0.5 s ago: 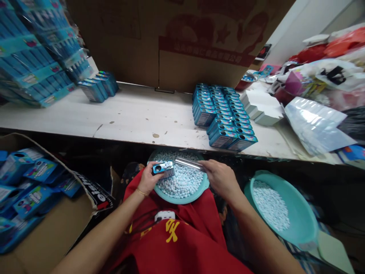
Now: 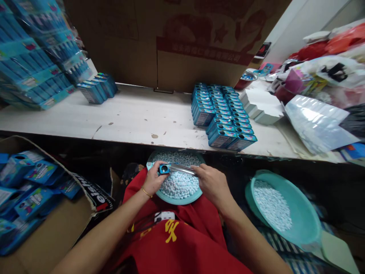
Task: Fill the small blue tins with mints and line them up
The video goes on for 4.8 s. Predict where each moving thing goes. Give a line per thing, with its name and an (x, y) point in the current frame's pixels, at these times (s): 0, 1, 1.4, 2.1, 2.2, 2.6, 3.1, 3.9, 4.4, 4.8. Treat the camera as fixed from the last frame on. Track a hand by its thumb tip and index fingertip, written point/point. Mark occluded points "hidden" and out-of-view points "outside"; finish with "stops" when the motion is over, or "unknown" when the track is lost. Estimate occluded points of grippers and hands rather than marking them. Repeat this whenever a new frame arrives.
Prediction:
narrow metal scoop: (182, 169) (191, 180) (179, 186) (176, 191) (174, 190) (187, 182) (185, 178) (180, 167) (180, 168) (193, 177)
small blue tin: (165, 169) (202, 122) stops
small blue tin: hidden hidden (24, 209) (31, 204) (40, 198) (123, 206) (123, 221) (165, 168) (167, 169) (162, 167)
left hand: (169, 174)/(167, 165) (127, 131)/(117, 120) (36, 209)/(8, 205) (19, 206)/(38, 198) (23, 205)/(40, 194) (118, 204)/(118, 188) (122, 217)/(133, 210) (168, 173)/(168, 163) (170, 175)/(169, 165) (162, 163)/(160, 159)
right hand: (199, 174)/(191, 168) (204, 185)/(199, 181) (188, 193)/(187, 187) (184, 196)/(183, 192) (182, 194)/(181, 190) (198, 186)/(193, 183) (191, 179)/(186, 178) (195, 169)/(187, 169) (192, 167)/(189, 168) (204, 179)/(199, 178)

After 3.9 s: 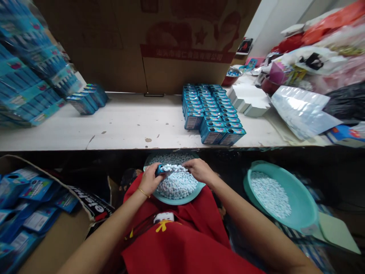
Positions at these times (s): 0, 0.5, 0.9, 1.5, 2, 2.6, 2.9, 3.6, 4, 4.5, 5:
narrow metal scoop: (175, 167) (174, 169) (190, 176) (184, 168) (174, 167) (186, 177) (182, 175) (174, 165) (183, 164) (181, 174) (180, 164)
left hand: (164, 175)/(163, 165) (167, 176)/(165, 166) (157, 166)/(156, 162) (158, 171)/(156, 163) (168, 173)/(167, 165) (160, 167)/(158, 163) (162, 168)/(159, 163) (167, 172)/(165, 163) (162, 172)/(159, 163) (164, 168)/(162, 164) (163, 172)/(160, 164)
right hand: (190, 168)/(182, 168) (185, 166)/(183, 167) (201, 177)/(196, 176) (194, 171)/(187, 169) (186, 165)/(183, 167) (194, 178)/(189, 176) (187, 175)/(182, 172) (188, 163)/(184, 166) (201, 167)/(195, 167) (184, 174)/(180, 171) (194, 165)/(187, 165)

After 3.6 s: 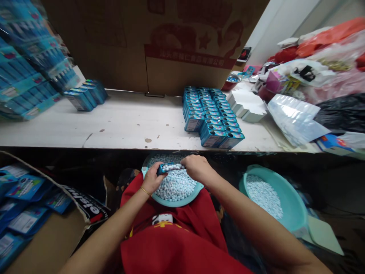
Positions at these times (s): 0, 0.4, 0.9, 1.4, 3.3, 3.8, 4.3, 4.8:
narrow metal scoop: (174, 167) (183, 166) (179, 176) (180, 166) (174, 187) (177, 191) (186, 182) (196, 179)
small blue tin: (162, 169) (162, 168) (166, 173) (161, 169) (195, 129) stops
small blue tin: hidden hidden hidden hidden hidden (18, 195) (130, 188) (140, 197)
right hand: (189, 165)/(184, 167) (201, 169)/(195, 170) (183, 176)/(178, 173) (194, 168)/(187, 167) (182, 192)/(180, 189) (185, 196)/(183, 194) (196, 186)/(191, 184) (206, 182)/(202, 182)

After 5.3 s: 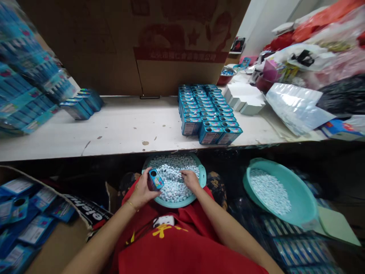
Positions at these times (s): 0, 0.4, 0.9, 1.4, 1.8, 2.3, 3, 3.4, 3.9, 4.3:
narrow metal scoop: (175, 174) (175, 167) (188, 169) (181, 176) (178, 166) (169, 168) (180, 174) (175, 166) (169, 169) (172, 170)
small blue tin: (155, 180) (167, 176) (161, 176) (164, 174) (159, 170) (160, 173) (160, 172) (156, 171) (159, 173) (164, 173)
left hand: (160, 191)/(152, 168) (169, 184)/(163, 163) (162, 179)/(157, 167) (161, 173)/(158, 167) (160, 175)/(158, 166) (163, 177)/(162, 167) (158, 172)/(156, 165) (160, 175)/(158, 166) (162, 177)/(162, 168) (165, 178)/(165, 168)
right hand: (182, 174)/(179, 172) (189, 167)/(184, 169) (200, 169)/(196, 171) (182, 175)/(179, 173) (189, 167)/(184, 167) (182, 166)/(180, 168) (187, 175)/(182, 173) (190, 166)/(182, 166) (179, 167)/(177, 169) (183, 169)/(182, 172)

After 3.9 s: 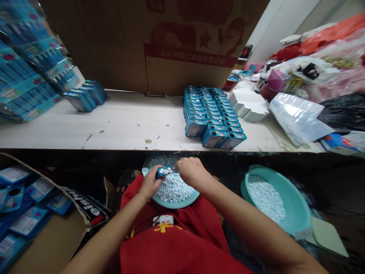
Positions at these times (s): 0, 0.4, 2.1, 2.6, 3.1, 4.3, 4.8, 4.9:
narrow metal scoop: (172, 170) (176, 171) (172, 172) (189, 181) (184, 176) (185, 182) (178, 188) (178, 188)
small blue tin: (161, 173) (165, 173) (159, 175) (160, 168) (155, 174) (196, 134) stops
left hand: (163, 177)/(163, 168) (166, 178)/(167, 168) (161, 180)/(162, 169) (162, 175)/(161, 164) (157, 180)/(155, 170) (174, 144)/(168, 131) (9, 245)/outside outside
right hand: (182, 168)/(179, 170) (187, 170)/(184, 173) (183, 172)/(180, 174) (201, 183)/(195, 182) (194, 178)/(188, 177) (197, 186)/(191, 184) (187, 192)/(184, 189) unknown

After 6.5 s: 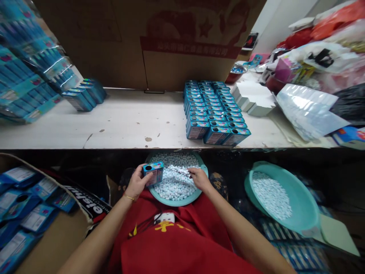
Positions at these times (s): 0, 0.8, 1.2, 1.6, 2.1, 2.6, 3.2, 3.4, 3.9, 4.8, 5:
narrow metal scoop: (181, 171) (170, 172) (194, 174) (181, 175) (174, 167) (187, 170) (179, 175) (180, 169) (169, 172) (179, 176) (181, 173)
small blue tin: (153, 172) (163, 174) (156, 174) (162, 174) (160, 171) (157, 172) (157, 173) (154, 171) (159, 175) (159, 174) (152, 174)
left hand: (152, 173)/(150, 166) (164, 179)/(165, 169) (156, 171)/(153, 166) (158, 170)/(157, 166) (162, 175)/(161, 166) (157, 174)/(154, 166) (154, 170)/(152, 165) (154, 174)/(151, 166) (161, 179)/(162, 169) (155, 173)/(154, 167) (151, 175)/(149, 167)
right hand: (191, 174)/(184, 172) (178, 170)/(176, 172) (205, 174)/(200, 175) (187, 176)/(182, 173) (189, 169)/(183, 171) (203, 172)/(196, 171) (186, 175)/(182, 172) (190, 172)/(184, 170) (182, 171)/(179, 172) (187, 177)/(182, 174) (192, 175)/(185, 172)

